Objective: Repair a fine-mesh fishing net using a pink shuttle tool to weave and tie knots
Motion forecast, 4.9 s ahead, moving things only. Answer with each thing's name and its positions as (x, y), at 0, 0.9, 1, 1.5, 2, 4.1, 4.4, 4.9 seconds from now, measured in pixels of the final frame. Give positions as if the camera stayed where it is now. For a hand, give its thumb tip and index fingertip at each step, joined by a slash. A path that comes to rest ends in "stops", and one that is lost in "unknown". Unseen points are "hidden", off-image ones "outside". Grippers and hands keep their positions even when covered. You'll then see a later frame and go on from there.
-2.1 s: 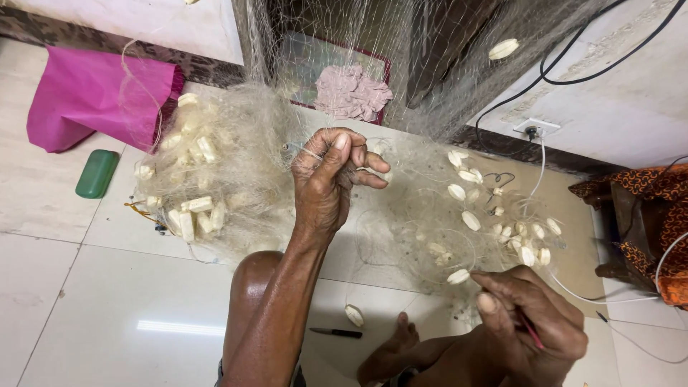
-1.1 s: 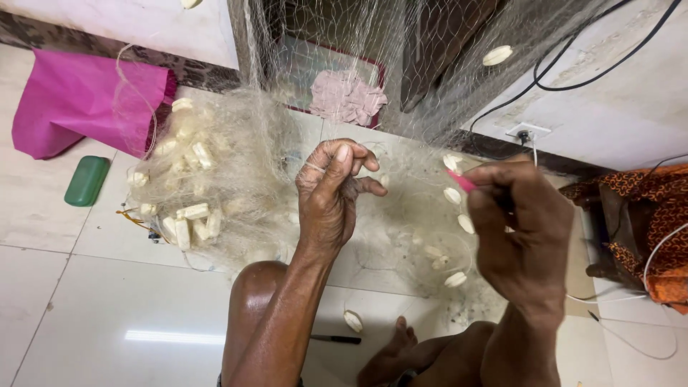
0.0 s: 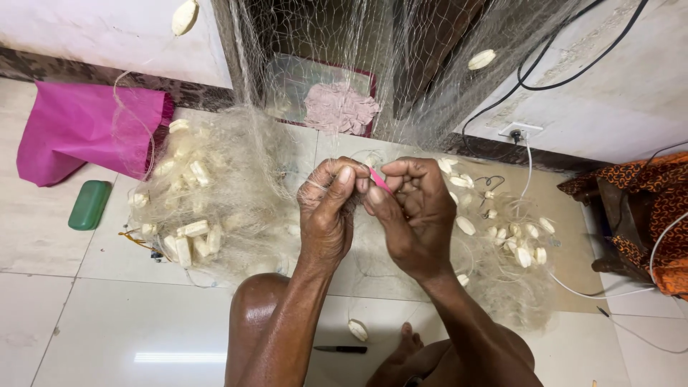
pink netting shuttle: (382, 183) (436, 180) (431, 176) (471, 162) (567, 209) hidden (461, 114) (501, 208)
fine-mesh fishing net: (368, 113) (354, 115) (352, 114) (344, 117) (333, 119) (362, 117) (370, 115) (363, 114)
left hand: (348, 170)/(362, 174) (350, 172)/(365, 172) (345, 170)/(358, 171) (343, 174)/(345, 168) (325, 165)/(331, 165) (347, 180)/(354, 172) (363, 180)/(356, 171) (350, 172)/(350, 173)
right hand: (379, 190)/(388, 171) (494, 143)/(472, 151) (487, 146)/(470, 150) (527, 145)/(516, 147) (534, 211)/(520, 205) unknown

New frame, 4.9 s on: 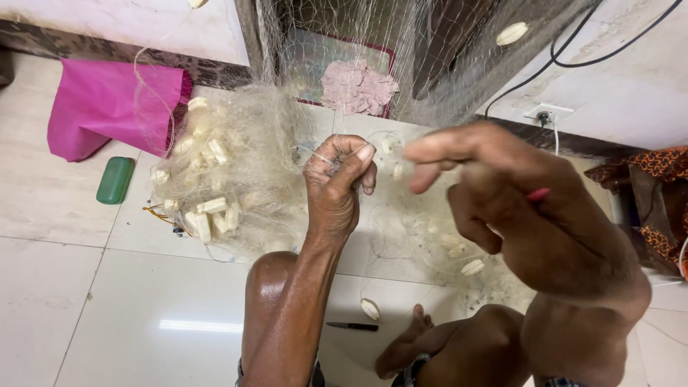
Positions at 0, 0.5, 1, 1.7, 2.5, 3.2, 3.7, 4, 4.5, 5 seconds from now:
pink netting shuttle: (535, 196) (488, 138) (472, 160) (495, 245) (441, 203) (422, 186) (411, 188) (397, 184) (398, 183) (446, 247)
fine-mesh fishing net: (382, 91) (375, 91) (368, 92) (343, 93) (364, 95) stops
left hand: (366, 154)/(366, 155) (359, 153)/(362, 153) (369, 159)/(371, 160) (316, 141)/(315, 133) (359, 160)/(360, 156) (370, 165)/(375, 159) (373, 161)/(382, 159) (377, 158)/(388, 161) (369, 155)/(379, 159) (382, 166)/(385, 163)
right hand: (477, 185)/(410, 157) (479, 145)/(456, 163) (466, 165)/(451, 165) (526, 207)/(499, 185) (440, 209)/(429, 194) (401, 187)/(417, 190) (393, 180)/(418, 166) (380, 181)/(393, 164) (380, 178)/(390, 174) (445, 249)/(475, 261)

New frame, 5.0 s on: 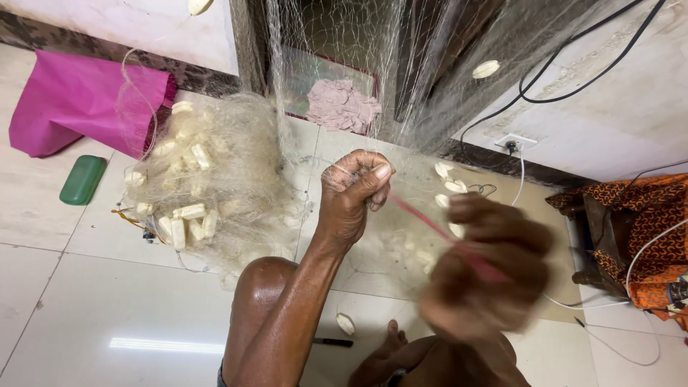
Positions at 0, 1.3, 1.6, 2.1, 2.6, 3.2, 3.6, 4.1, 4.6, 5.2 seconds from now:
pink netting shuttle: (451, 241) (434, 189) (438, 190) (433, 193) (446, 188) (451, 184) (459, 185) (492, 197) (483, 162) (468, 149)
fine-mesh fishing net: (373, 108) (383, 110) (386, 110) (387, 110) (392, 110) (400, 114) (394, 113) (388, 113) (390, 113) (398, 113)
left hand: (383, 173)/(385, 170) (390, 172)/(383, 167) (391, 168)/(381, 165) (391, 171)/(381, 170) (381, 177)/(386, 167) (391, 180)/(395, 177) (381, 173)/(382, 172) (379, 172)/(379, 169) (389, 179)/(389, 177) (378, 189)/(384, 172)
right hand: (449, 244)/(478, 253) (394, 192)/(396, 190) (385, 194)/(400, 180) (400, 178)/(402, 181) (433, 168)/(428, 173) (435, 160)/(433, 165) (420, 170)/(422, 175) (450, 212)/(441, 202) (468, 124)/(446, 134) (448, 114)/(425, 115)

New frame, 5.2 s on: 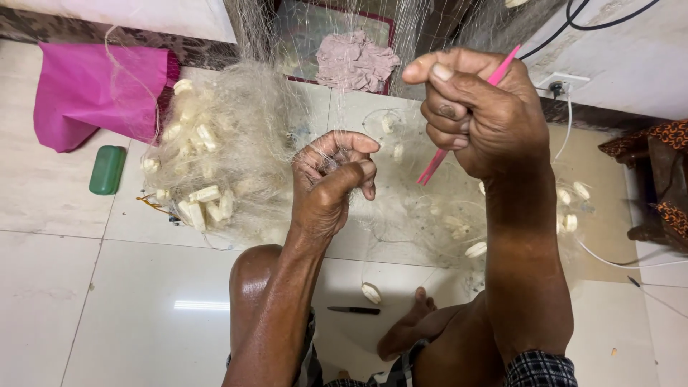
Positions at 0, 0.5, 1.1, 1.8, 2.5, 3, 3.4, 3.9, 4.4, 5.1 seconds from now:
pink netting shuttle: (470, 115) (464, 119) (469, 118) (469, 117) (468, 120) (409, 274) (484, 199) (574, 109) (604, 97) (579, 81)
fine-mesh fishing net: (383, 72) (379, 73) (379, 72) (380, 71) (380, 66) (369, 66) (361, 71) (361, 70) (363, 69) (372, 70)
left hand: (365, 170)/(372, 149) (377, 167)/(376, 150) (371, 168)/(375, 153) (375, 166)/(379, 156) (370, 156)/(372, 157) (389, 161)/(380, 146) (343, 138)/(372, 139) (313, 126)/(355, 131) (313, 127)/(354, 128) (308, 124)/(351, 127)
right hand: (442, 68)/(411, 73) (436, 74)/(405, 73) (441, 75)/(411, 72) (443, 70)/(412, 68) (445, 70)/(409, 66) (367, 263)/(344, 247) (440, 164)/(410, 188) (675, 64)/(666, 41) outside outside/(656, 44)

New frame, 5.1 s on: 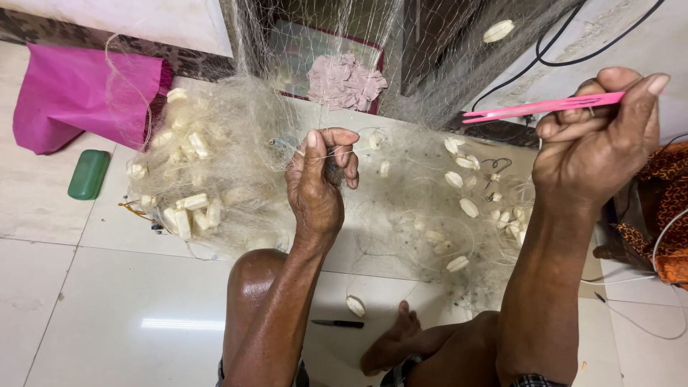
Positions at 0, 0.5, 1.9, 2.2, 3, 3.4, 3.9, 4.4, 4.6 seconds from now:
pink netting shuttle: (554, 105) hidden (384, 169) (381, 171) (502, 193) (458, 256) (580, 242) (546, 212) (543, 205)
fine-mesh fishing net: (373, 88) (364, 91) (359, 90) (360, 89) (364, 90) (357, 91) (359, 91) stops
left hand: (312, 135)/(351, 139) (319, 139)/(356, 141) (325, 141)/(373, 143) (340, 143)/(380, 141) (336, 139)/(373, 145) (361, 179)/(371, 152) (366, 178)/(370, 157) (368, 179)/(368, 160) (377, 174)/(372, 164)
right hand: (664, 92)/(616, 77) (485, 140)/(445, 137) (382, 170)/(389, 168) (359, 173)/(370, 152) (450, 183)/(468, 153) (410, 250)/(395, 240) (545, 244)/(522, 237) (658, 153)/(624, 140) (663, 136)/(625, 128)

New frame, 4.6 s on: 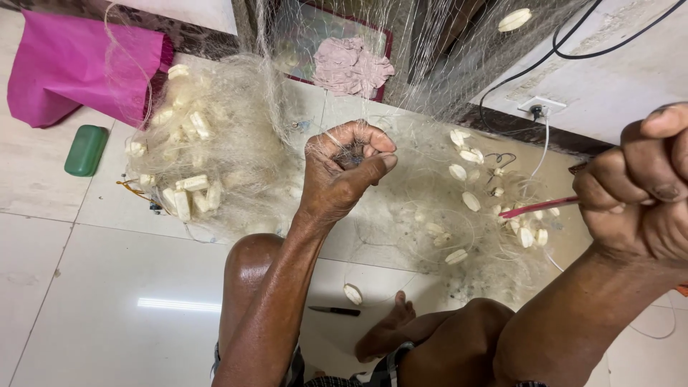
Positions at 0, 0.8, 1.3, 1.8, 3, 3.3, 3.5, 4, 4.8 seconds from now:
pink netting shuttle: (565, 201) (558, 183) (579, 187) (601, 117) (456, 96) (443, 103) (423, 113) (332, 265) (554, 255)
fine-mesh fishing net: (382, 74) (386, 74) (387, 73) (372, 71) (324, 68) (324, 68) (332, 66) (355, 68) (359, 74)
left hand: (391, 163)/(386, 152) (397, 164)/(394, 151) (392, 154)/(388, 151) (350, 130)/(360, 122) (349, 144)/(362, 141) (343, 143)/(360, 142) (354, 147)/(368, 144) (354, 141)/(364, 134) (330, 131)/(341, 126)
right hand: outside/(663, 124) (684, 103)/(658, 100) outside (585, 93)/(556, 104) (397, 108)/(392, 110) (392, 122)/(397, 104) (369, 136)/(371, 116) (312, 276)/(320, 293) (496, 251)/(486, 232)

